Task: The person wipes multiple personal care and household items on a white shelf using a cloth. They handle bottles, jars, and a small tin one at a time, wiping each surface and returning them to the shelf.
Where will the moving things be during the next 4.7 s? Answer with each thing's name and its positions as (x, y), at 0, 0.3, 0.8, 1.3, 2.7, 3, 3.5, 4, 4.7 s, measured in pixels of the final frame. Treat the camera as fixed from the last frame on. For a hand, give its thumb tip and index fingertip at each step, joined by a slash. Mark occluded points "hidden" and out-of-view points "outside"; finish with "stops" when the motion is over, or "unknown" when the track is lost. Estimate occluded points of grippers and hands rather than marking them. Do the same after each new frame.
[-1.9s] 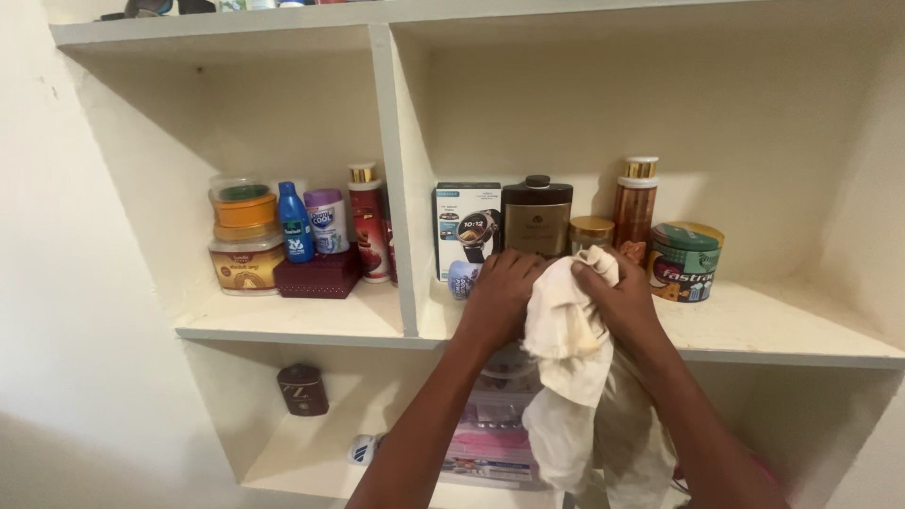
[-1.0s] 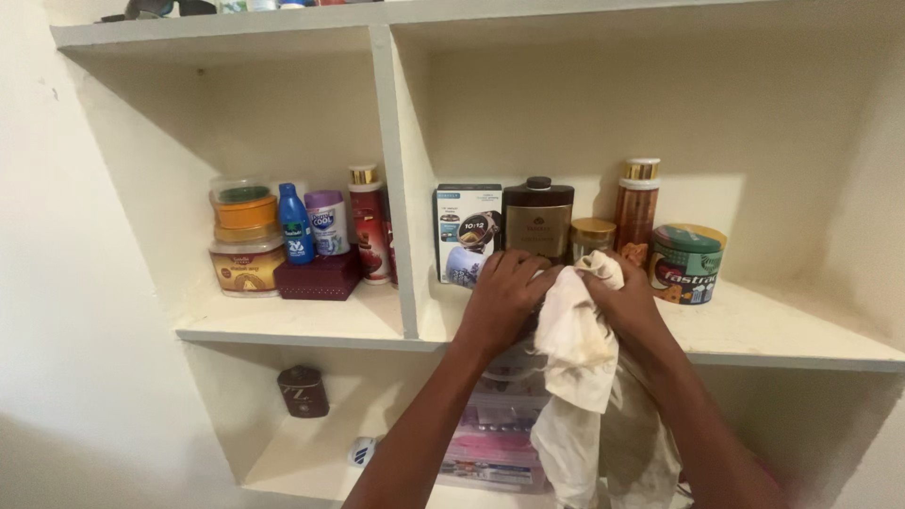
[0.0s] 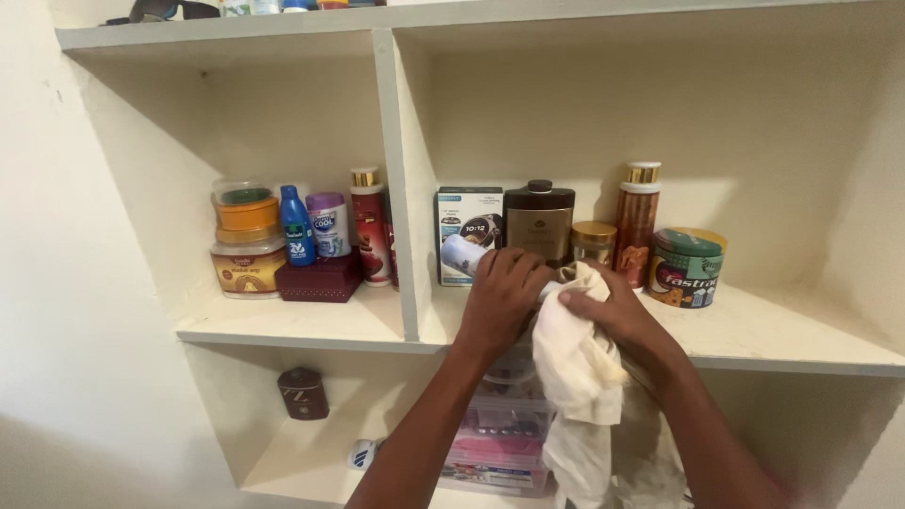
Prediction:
large Dermi Cool powder bottle with purple cap: (509, 276) (510, 277) (519, 278) (541, 275) (505, 254) (500, 257) (509, 256) (504, 255) (513, 254)
cream cleaning cloth: (585, 382) (584, 382) (609, 385) (600, 387) (579, 392) (574, 412) (590, 412) (547, 349) (568, 411)
left hand: (542, 295)/(549, 274) (541, 295)/(551, 274) (547, 312)/(545, 271) (558, 303)/(532, 252) (516, 257)/(480, 221) (509, 258)/(482, 225) (486, 245)/(498, 235) (490, 244)/(508, 244) (466, 240)/(520, 241)
right hand: (565, 297)/(559, 274) (568, 287)/(557, 278) (578, 292)/(568, 282) (577, 300)/(575, 263) (565, 312)/(566, 280) (533, 373)/(545, 309) (565, 369)/(566, 308) (512, 263)/(505, 222) (537, 339)/(515, 324)

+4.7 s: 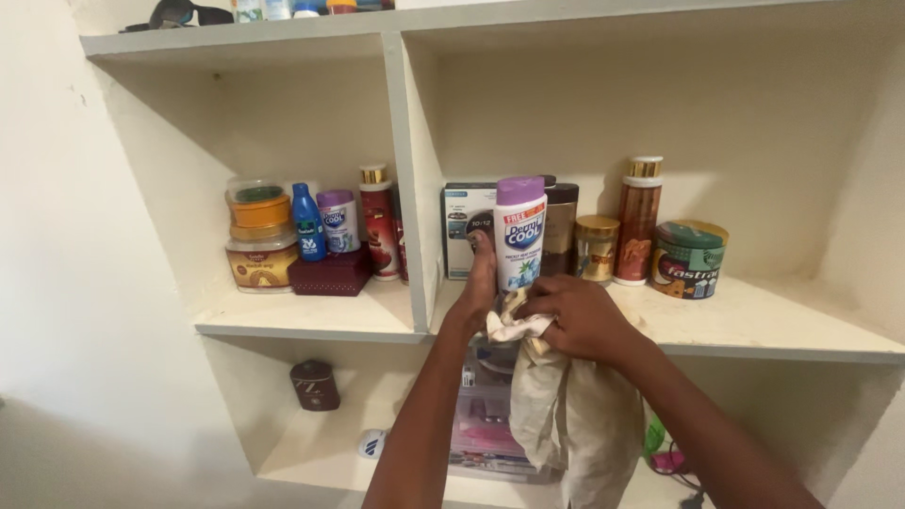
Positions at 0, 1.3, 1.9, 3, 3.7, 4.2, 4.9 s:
cream cleaning cloth: (573, 396) (562, 396) (542, 339) (555, 345) (554, 401) (553, 341) (565, 402)
left hand: (473, 232)/(526, 234) (476, 231)/(529, 237) (476, 241)/(511, 240) (477, 235)/(517, 237) (490, 237)/(514, 235) (517, 252)/(507, 225) (510, 244)/(501, 227)
right hand: (542, 327)/(521, 313) (543, 323)/(515, 315) (537, 251)/(525, 211) (561, 261)/(560, 228) (533, 330)/(516, 317) (565, 242)/(559, 204) (548, 320)/(525, 316)

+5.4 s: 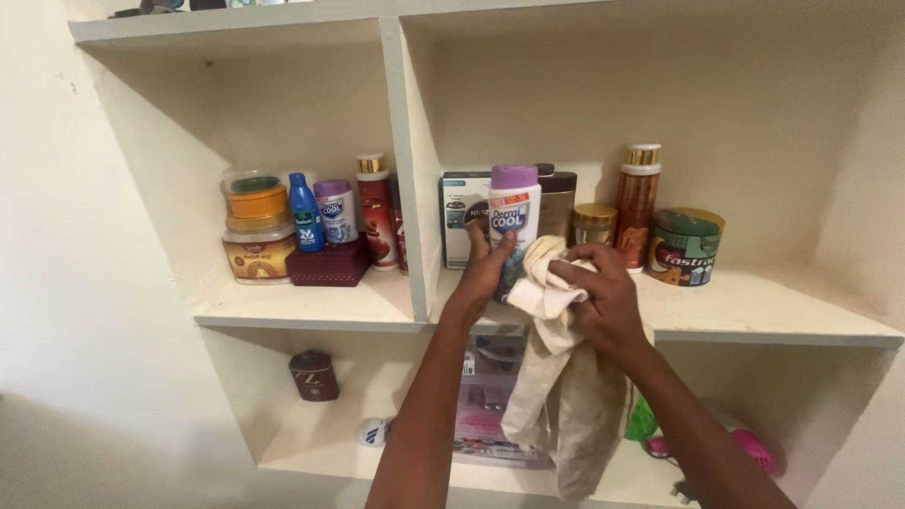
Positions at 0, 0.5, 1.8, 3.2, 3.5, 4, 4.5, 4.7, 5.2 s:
cream cleaning cloth: (566, 365) (555, 338) (556, 349) (541, 364) (541, 333) (552, 376) (569, 350) (546, 333) (540, 366)
left hand: (511, 229)/(493, 215) (507, 243)/(519, 231) (499, 228)/(497, 209) (492, 225)/(521, 225) (488, 230)/(509, 225) (486, 218)/(519, 228) (491, 217)/(491, 206) (494, 227)/(488, 217) (489, 222)/(507, 220)
right hand: (573, 290)/(554, 267) (548, 250)/(538, 215) (583, 268)/(575, 230) (543, 293)/(532, 269) (545, 239)/(536, 204) (536, 306)/(515, 301) (590, 266)/(574, 236) (581, 241)/(573, 194) (545, 299)/(531, 269)

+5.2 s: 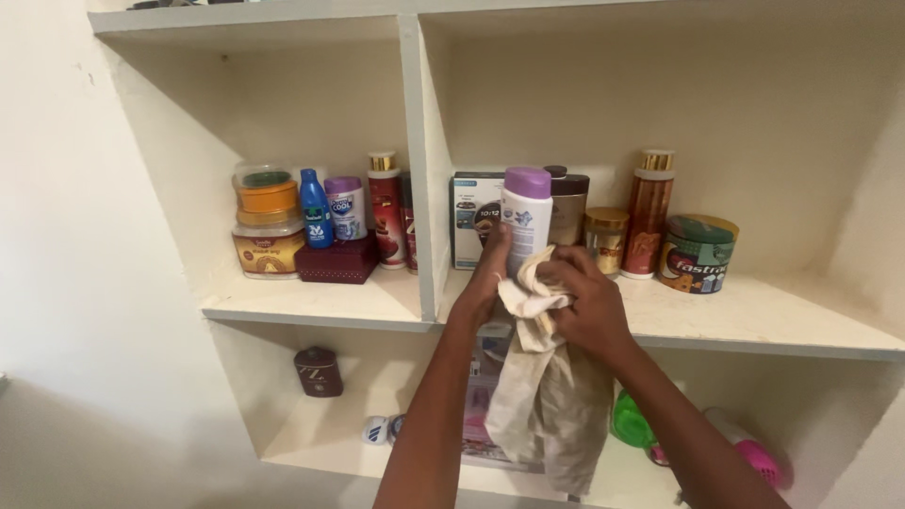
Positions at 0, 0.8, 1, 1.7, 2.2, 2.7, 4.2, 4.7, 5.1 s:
cream cleaning cloth: (549, 370) (563, 370) (563, 346) (546, 384) (557, 334) (554, 380) (553, 384) (555, 377) (558, 378)
left hand: (499, 225)/(517, 223) (525, 249)/(520, 220) (507, 240)/(521, 237) (494, 223)/(531, 234) (501, 227)/(531, 243) (500, 234)/(526, 239) (520, 243)/(520, 220) stops
right hand: (555, 303)/(541, 273) (602, 298)/(579, 259) (606, 269)/(600, 224) (529, 324)/(514, 309) (573, 240)/(580, 203) (529, 330)/(519, 288) (531, 322)/(533, 294) (522, 329)/(551, 276) (516, 325)/(554, 274)

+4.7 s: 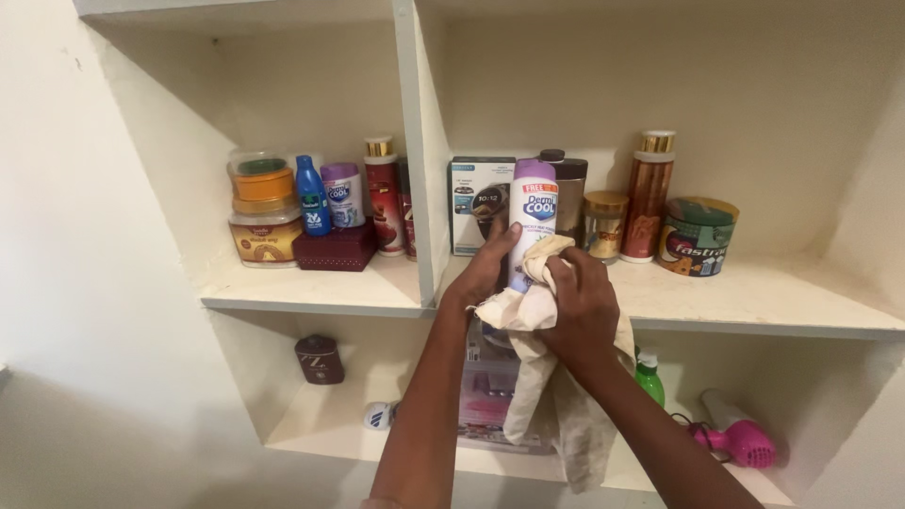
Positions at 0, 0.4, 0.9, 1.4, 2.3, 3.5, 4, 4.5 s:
large Dermi Cool powder bottle with purple cap: (533, 228) (530, 226) (526, 235) (530, 236) (533, 230) (625, 229) (810, 227) (804, 218)
cream cleaning cloth: (554, 359) (557, 360) (579, 369) (549, 360) (566, 370) (824, 367) (829, 373) (840, 379)
left hand: (518, 226)/(521, 207) (516, 224)/(518, 204) (511, 221)/(516, 208) (518, 226)/(526, 210) (512, 226)/(515, 207) (636, 257)/(614, 212) (817, 261)/(777, 191) (790, 267)/(822, 150)
right hand: (521, 312)/(551, 258) (515, 308)/(554, 256) (554, 304)/(550, 265) (529, 288)/(570, 246) (553, 305)/(554, 280) (828, 314)/(878, 288) (835, 316)/(876, 292) (841, 317)/(876, 296)

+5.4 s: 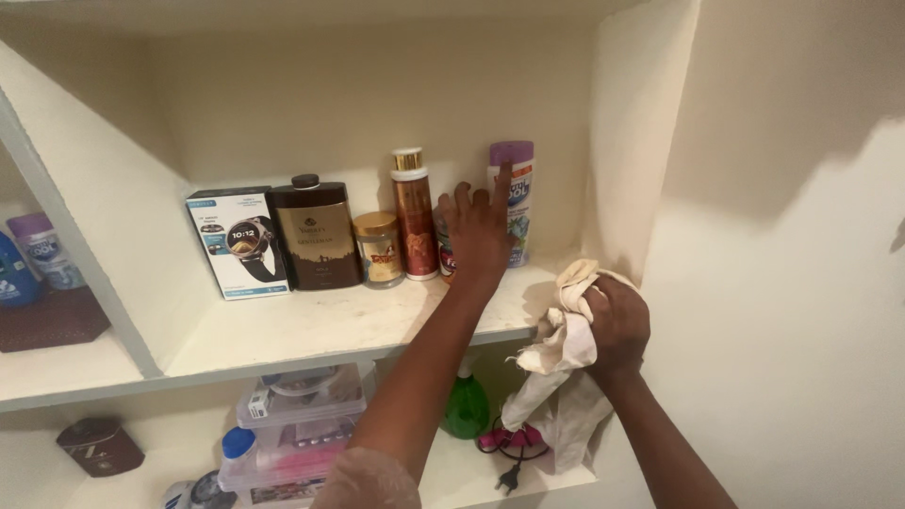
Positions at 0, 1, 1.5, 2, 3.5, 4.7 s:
cream cleaning cloth: (566, 365) (566, 363) (562, 368) (531, 389) (323, 405) (366, 368)
small maroon Z talc tin: (99, 447) (99, 447) (99, 447) (99, 447) (106, 457) (278, 289)
left hand: (509, 235)/(503, 161) (532, 235)/(516, 180) (509, 318)/(495, 265) (315, 431)/(318, 400) (92, 460)/(82, 449) (288, 311)/(264, 272)
right hand: (565, 309)/(586, 289) (565, 308)/(586, 289) (562, 304)/(580, 276) (517, 309)/(532, 281) (306, 356)/(302, 298) (422, 258)/(414, 234)

